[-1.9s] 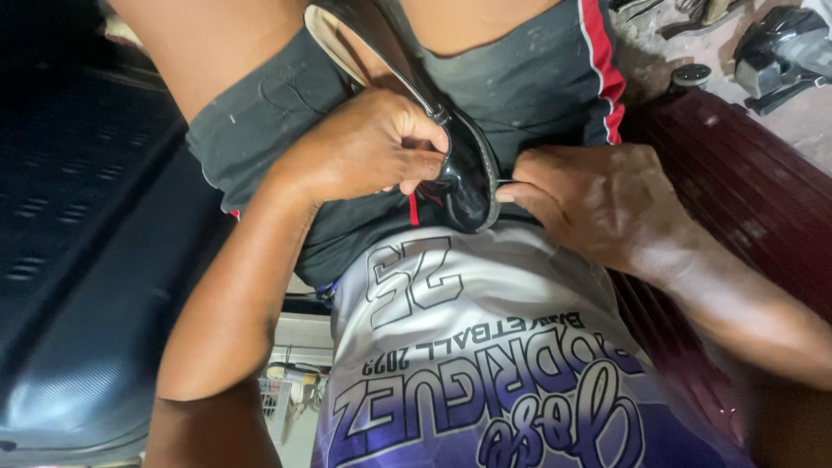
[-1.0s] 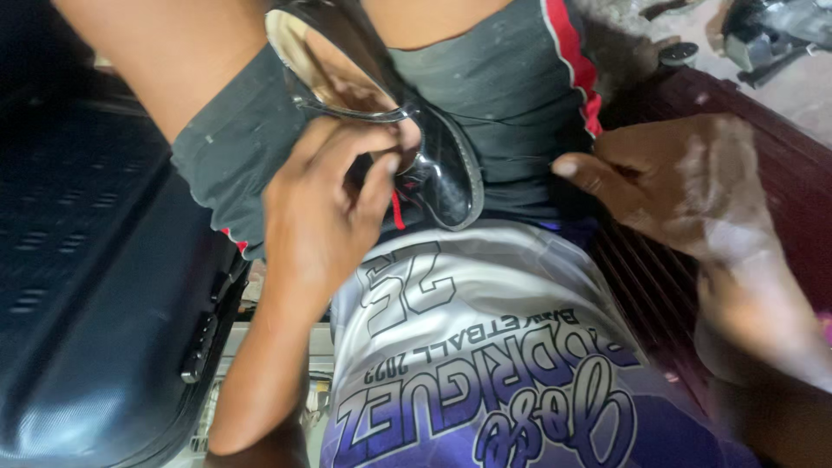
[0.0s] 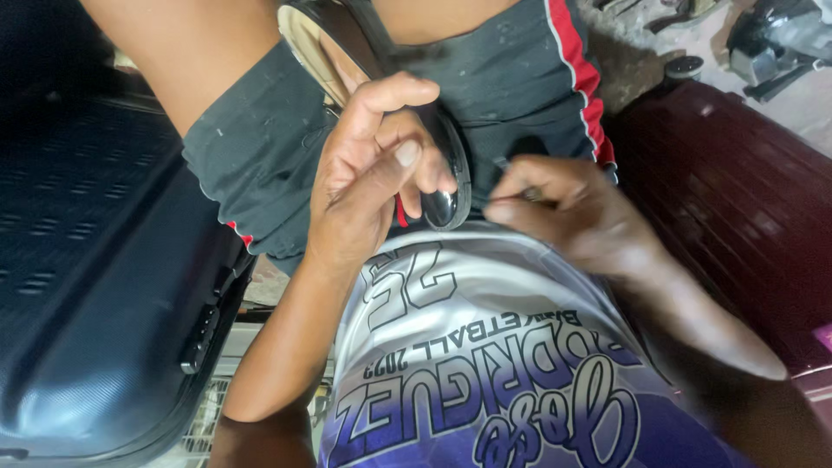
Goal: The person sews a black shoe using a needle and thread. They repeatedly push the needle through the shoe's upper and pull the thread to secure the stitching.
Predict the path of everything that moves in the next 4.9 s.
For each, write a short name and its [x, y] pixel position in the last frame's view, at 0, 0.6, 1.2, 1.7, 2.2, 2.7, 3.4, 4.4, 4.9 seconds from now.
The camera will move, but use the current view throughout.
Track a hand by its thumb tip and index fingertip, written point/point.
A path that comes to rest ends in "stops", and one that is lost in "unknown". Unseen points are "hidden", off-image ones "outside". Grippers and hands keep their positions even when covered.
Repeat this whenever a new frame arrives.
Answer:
black patent shoe: [397, 114] [403, 102] [417, 104] [380, 117] [374, 117] [379, 111] [406, 103] [401, 108] [418, 115]
sewing awl needle: [520, 186] [510, 173] [510, 174] [544, 179] [525, 190] [510, 198] [515, 169] [511, 156] [530, 165]
thin sewing thread: hidden [445, 176] [412, 142] [431, 162] [450, 182] [470, 202] hidden [310, 171] [314, 146]
left hand: [416, 142]/[427, 91] [376, 151]/[376, 88] [394, 150]/[402, 98] [473, 234]/[486, 123] [477, 233]/[463, 68] [476, 219]/[468, 67] [402, 152]/[407, 121] [218, 165]/[190, 226] [223, 198]/[221, 192]
right hand: [490, 211]/[497, 214] [461, 193]/[466, 173] [471, 202]/[472, 186] [490, 201]/[494, 200] [712, 43]/[701, 33] [519, 206]/[497, 169] [454, 205]/[467, 118] [459, 192]/[471, 119] [478, 206]/[488, 121]

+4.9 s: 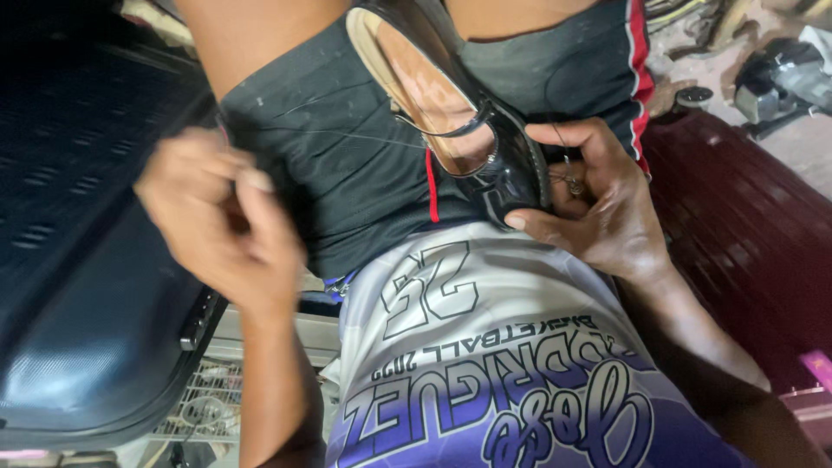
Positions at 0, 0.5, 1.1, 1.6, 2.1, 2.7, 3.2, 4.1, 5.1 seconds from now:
black patent shoe: [465, 117] [462, 113] [465, 110] [465, 108] [461, 108] [459, 104] [458, 102] [420, 113] [442, 117]
sewing awl needle: [571, 179] [559, 191] [603, 185] [548, 161] [572, 159] [604, 155] [582, 121] [586, 138] [506, 191]
thin sewing thread: [358, 137] hidden hidden [297, 124] [443, 130] hidden hidden [280, 107] [280, 107]
left hand: [256, 180]/[255, 174] [467, 166]/[449, 155] [467, 153]/[414, 154] [458, 143]/[414, 153] [436, 162]/[454, 144] [453, 159]/[448, 141] [460, 165]/[412, 157] [455, 204]/[425, 197] [472, 218]/[451, 171]
right hand: [513, 215]/[532, 132] [498, 222]/[518, 143] [568, 202]/[568, 125] [553, 179]/[557, 175] [574, 139]/[537, 113] [581, 187]/[593, 184] [573, 139]/[560, 170] [621, 155]/[599, 134] [554, 201]/[521, 188]

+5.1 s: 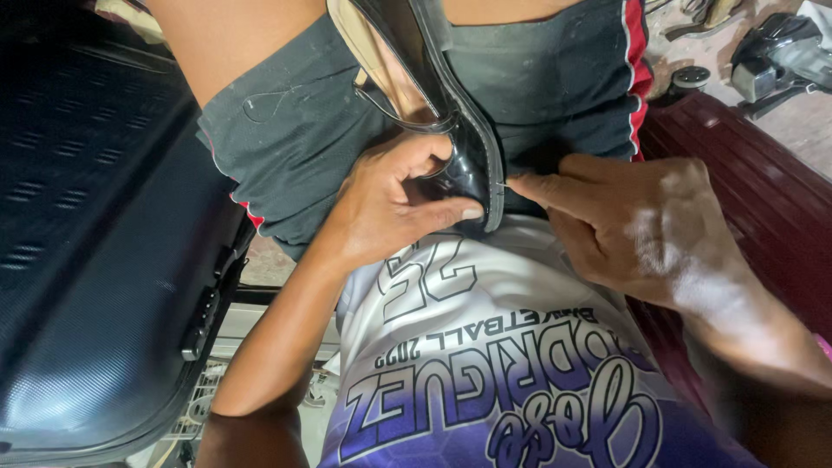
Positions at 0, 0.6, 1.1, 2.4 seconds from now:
black patent shoe: [442, 107] [450, 97] [455, 107] [457, 96]
sewing awl needle: [510, 183] [498, 176] [540, 160] [537, 166]
thin sewing thread: [266, 100] [321, 144] [358, 174] hidden
left hand: [474, 212]/[453, 163] [478, 197]/[462, 142] [264, 179]/[262, 200] [455, 152]/[450, 159]
right hand: [560, 194]/[526, 181] [520, 182]/[526, 179] [555, 163]/[544, 153] [561, 172]/[545, 160]

